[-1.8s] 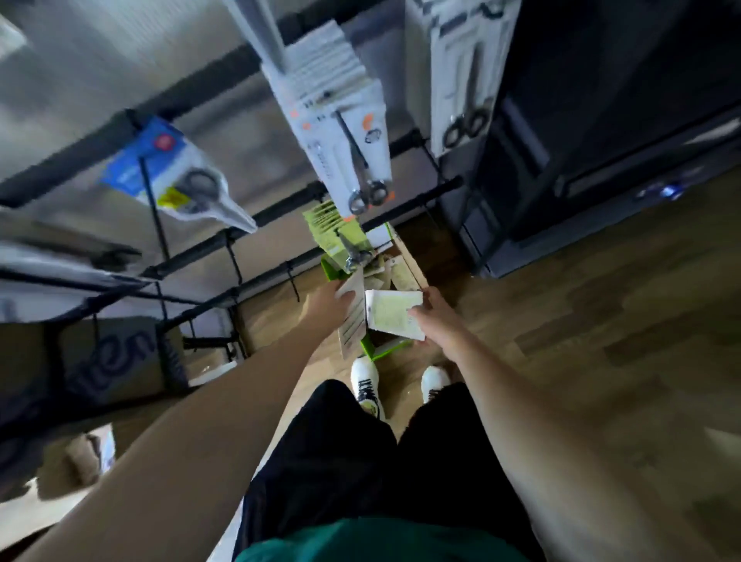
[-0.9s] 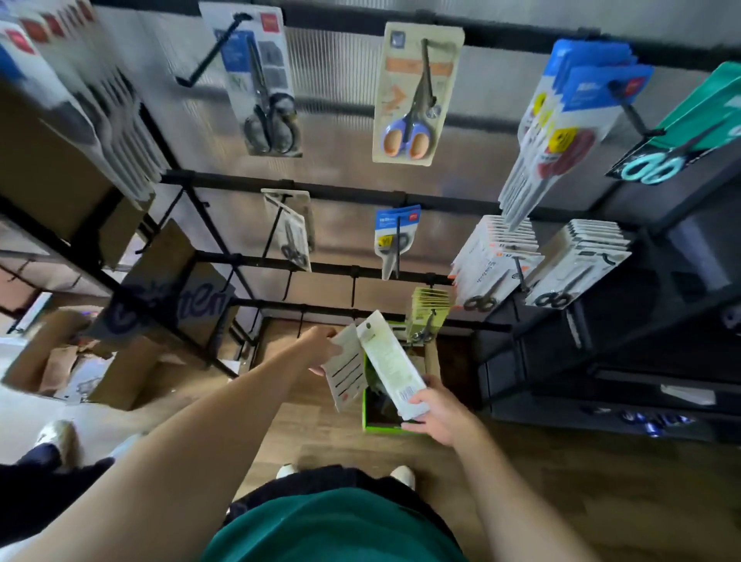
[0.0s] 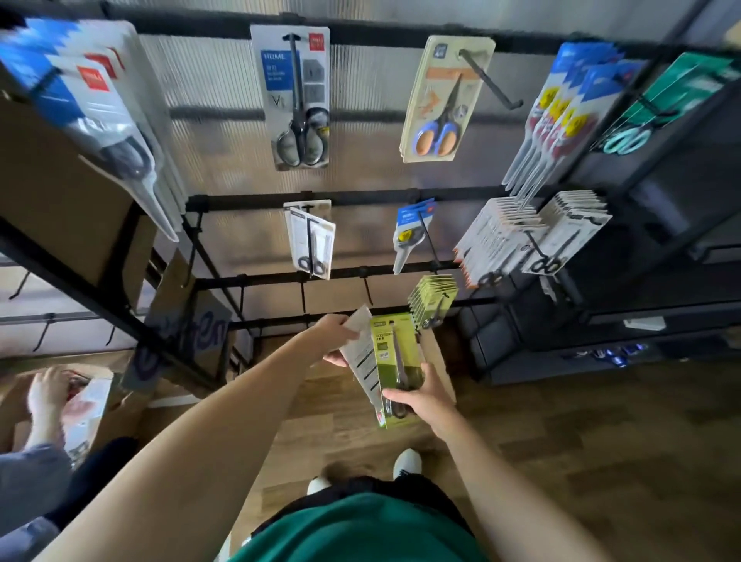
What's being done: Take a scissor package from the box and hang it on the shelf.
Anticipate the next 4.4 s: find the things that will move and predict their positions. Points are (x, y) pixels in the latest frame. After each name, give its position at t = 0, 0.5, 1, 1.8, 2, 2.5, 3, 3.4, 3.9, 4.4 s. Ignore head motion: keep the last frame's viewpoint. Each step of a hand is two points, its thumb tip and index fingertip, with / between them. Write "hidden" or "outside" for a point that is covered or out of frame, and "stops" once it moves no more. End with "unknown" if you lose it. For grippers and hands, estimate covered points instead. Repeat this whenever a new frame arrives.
green scissor package: (397, 365) (436, 365) (465, 354) (447, 334) (445, 327) (437, 305) stops
white and orange scissor package: (364, 362) (392, 352) (420, 339) (422, 325) (423, 328) (417, 340) (393, 342) (393, 348) (390, 321) (413, 330)
left hand: (357, 336)/(358, 332) (390, 332)/(390, 321) (426, 315)/(421, 308) (427, 306)/(421, 302) (427, 308)/(421, 304) (415, 320)/(410, 315) (373, 327)/(368, 314) (353, 323)/(348, 312) (365, 332)/(369, 316) (406, 305)/(403, 307)
right hand: (380, 389)/(411, 371) (446, 373)/(442, 367) (484, 347)/(480, 340) (469, 324)/(465, 314) (466, 321)/(465, 315) (449, 337)/(442, 334) (430, 346)/(429, 345) (418, 340)/(416, 336) (403, 318)/(403, 319) (433, 306)/(435, 302)

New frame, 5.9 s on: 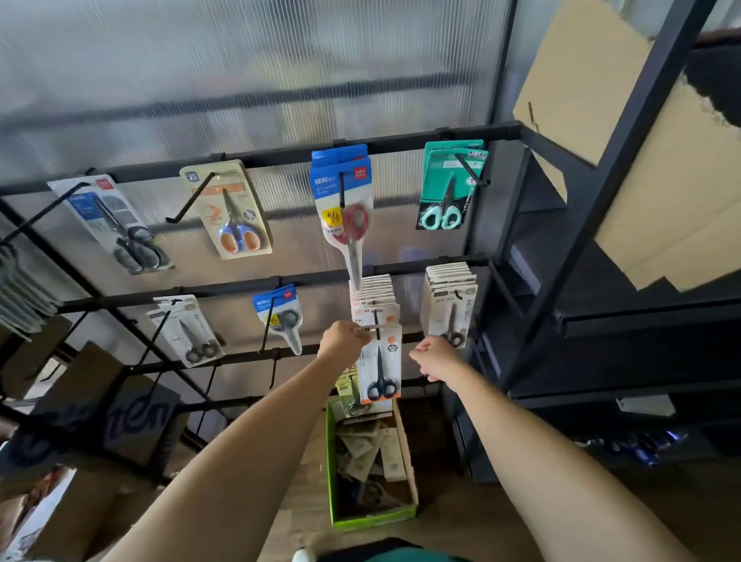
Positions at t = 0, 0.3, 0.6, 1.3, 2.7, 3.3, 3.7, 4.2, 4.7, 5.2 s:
white and orange scissor package: (380, 364) (383, 350) (389, 344) (384, 338) stops
green scissor package: hidden hidden hidden hidden (365, 447) (362, 450) (373, 470) (367, 456) (364, 465) (359, 472)
left hand: (365, 335)/(365, 343) (367, 318)/(367, 321) (370, 315)/(368, 328) (349, 392)/(347, 398) (358, 446)/(357, 440) (348, 430)/(347, 433) (352, 450)/(352, 442) (347, 432)/(349, 424) (351, 442)/(348, 435) (346, 442)/(349, 438)
right hand: (415, 354)/(418, 354) (414, 347)/(419, 355) (409, 358)/(409, 363) (393, 428)/(395, 435) (366, 479)/(370, 481) (362, 459)/(361, 462) (369, 484)/(370, 487) (362, 465)/(362, 475) (358, 476)/(360, 480) (349, 484)/(349, 490)

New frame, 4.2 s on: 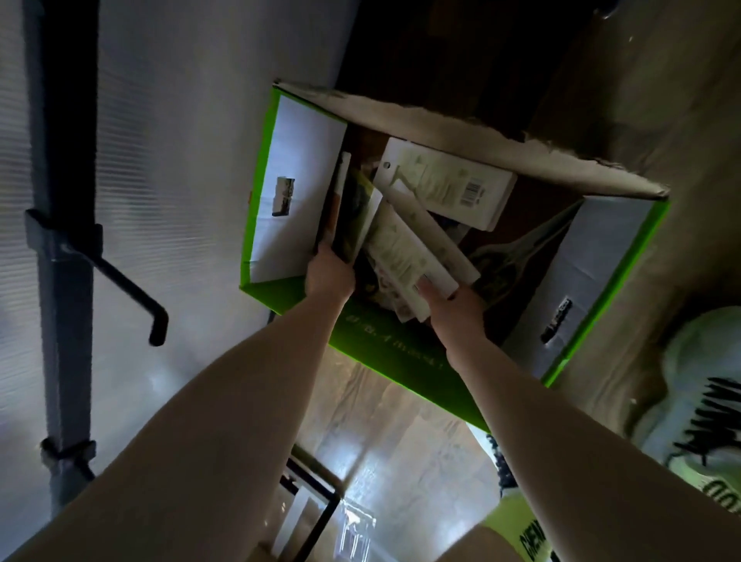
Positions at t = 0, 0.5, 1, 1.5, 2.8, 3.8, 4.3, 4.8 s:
green scissor package: (408, 257) (421, 288) (430, 310) (602, 441) hidden hidden hidden hidden
white scissor package: (337, 199) (335, 208) (343, 220) (426, 347) hidden hidden hidden hidden
left hand: (337, 264)/(327, 248) (361, 269)/(346, 264) (351, 286)/(348, 271) (459, 401)/(444, 365) unknown
right hand: (420, 275)/(438, 279) (437, 308)/(447, 303) (441, 340)/(452, 337) (597, 480)/(596, 415) unknown

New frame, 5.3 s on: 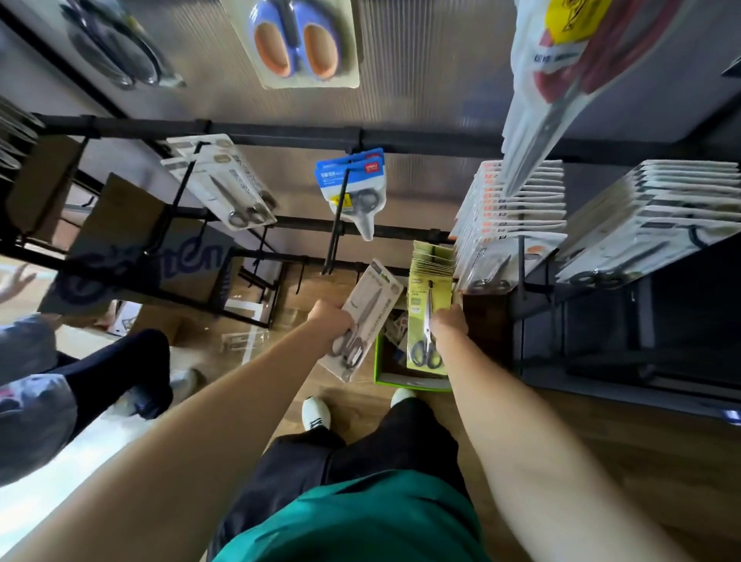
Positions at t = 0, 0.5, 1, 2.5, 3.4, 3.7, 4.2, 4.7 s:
green scissor package: (428, 324) (432, 291) (428, 278) stops
white scissor package: (361, 321) (367, 314) (358, 332) (628, 357) (624, 261) (633, 257) stops
left hand: (348, 329)/(358, 320) (354, 326)/(364, 317) (347, 344)/(357, 333) (504, 327)/(514, 316) (517, 319)/(519, 304) (482, 333)/(476, 328) (425, 354)/(421, 351) (410, 354)/(413, 348)
right hand: (444, 314)/(454, 306) (443, 291)/(453, 294) (414, 324)/(411, 330) (706, 324)/(689, 325) (673, 255)/(675, 270) (583, 317)/(580, 331) (451, 404)/(456, 410) (432, 374)/(441, 372)

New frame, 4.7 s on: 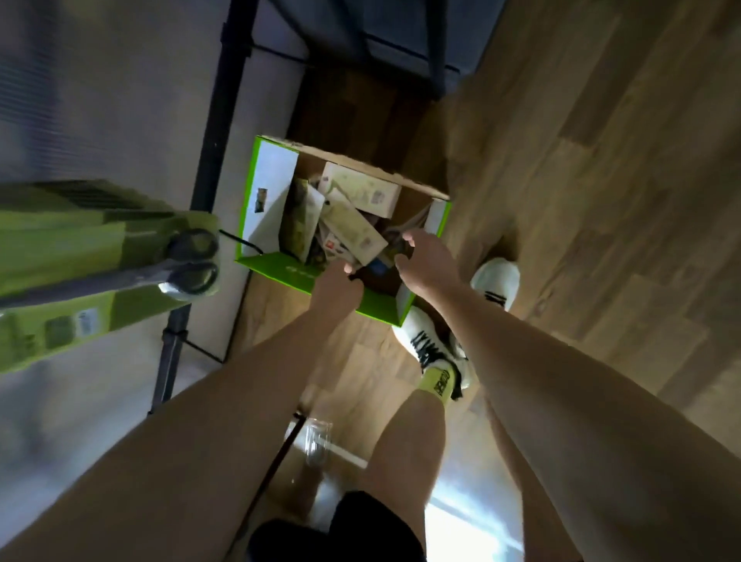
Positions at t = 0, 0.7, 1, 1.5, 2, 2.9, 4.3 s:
green scissor package: (361, 189) (359, 191) (367, 204) (397, 271) hidden hidden (155, 337)
green scissor package: (352, 226) (351, 221) (342, 241) (344, 266) (115, 463) outside outside
left hand: (355, 281)/(350, 269) (379, 256)/(351, 223) (363, 273)/(346, 250) (348, 294)/(351, 298) outside/(57, 492) outside outside
right hand: (398, 253)/(403, 232) (385, 212)/(384, 192) (384, 231)/(391, 229) (408, 289)/(416, 261) unknown

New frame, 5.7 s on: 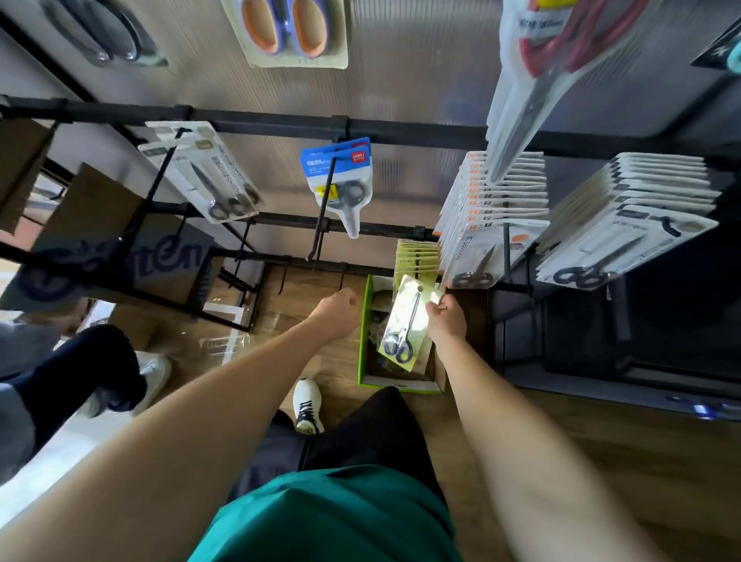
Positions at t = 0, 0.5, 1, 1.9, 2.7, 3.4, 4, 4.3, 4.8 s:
green scissor package: (410, 322) (413, 306) (370, 261) stops
green scissor package: hidden (423, 348) (423, 348) (423, 348) (421, 345) (412, 347) (412, 357) (420, 366) (422, 369)
green scissor package: hidden hidden hidden (415, 313) (402, 303) (403, 304) (404, 342) (402, 347) (416, 337)
left hand: (353, 314)/(354, 302) (351, 307)/(351, 300) (378, 337)/(380, 332) (391, 346)/(395, 336) (386, 310)/(389, 307) (391, 319)/(393, 298) (390, 339)/(395, 331) (392, 347)/(394, 334) (411, 346)/(409, 323)
right hand: (431, 305)/(433, 311) (431, 287)/(436, 290) (427, 359)/(429, 372) (408, 370)/(417, 369) (410, 361)/(420, 361) (393, 355)/(397, 351) (393, 363)/(397, 360) (399, 373)/(406, 370) (400, 379)/(409, 374)

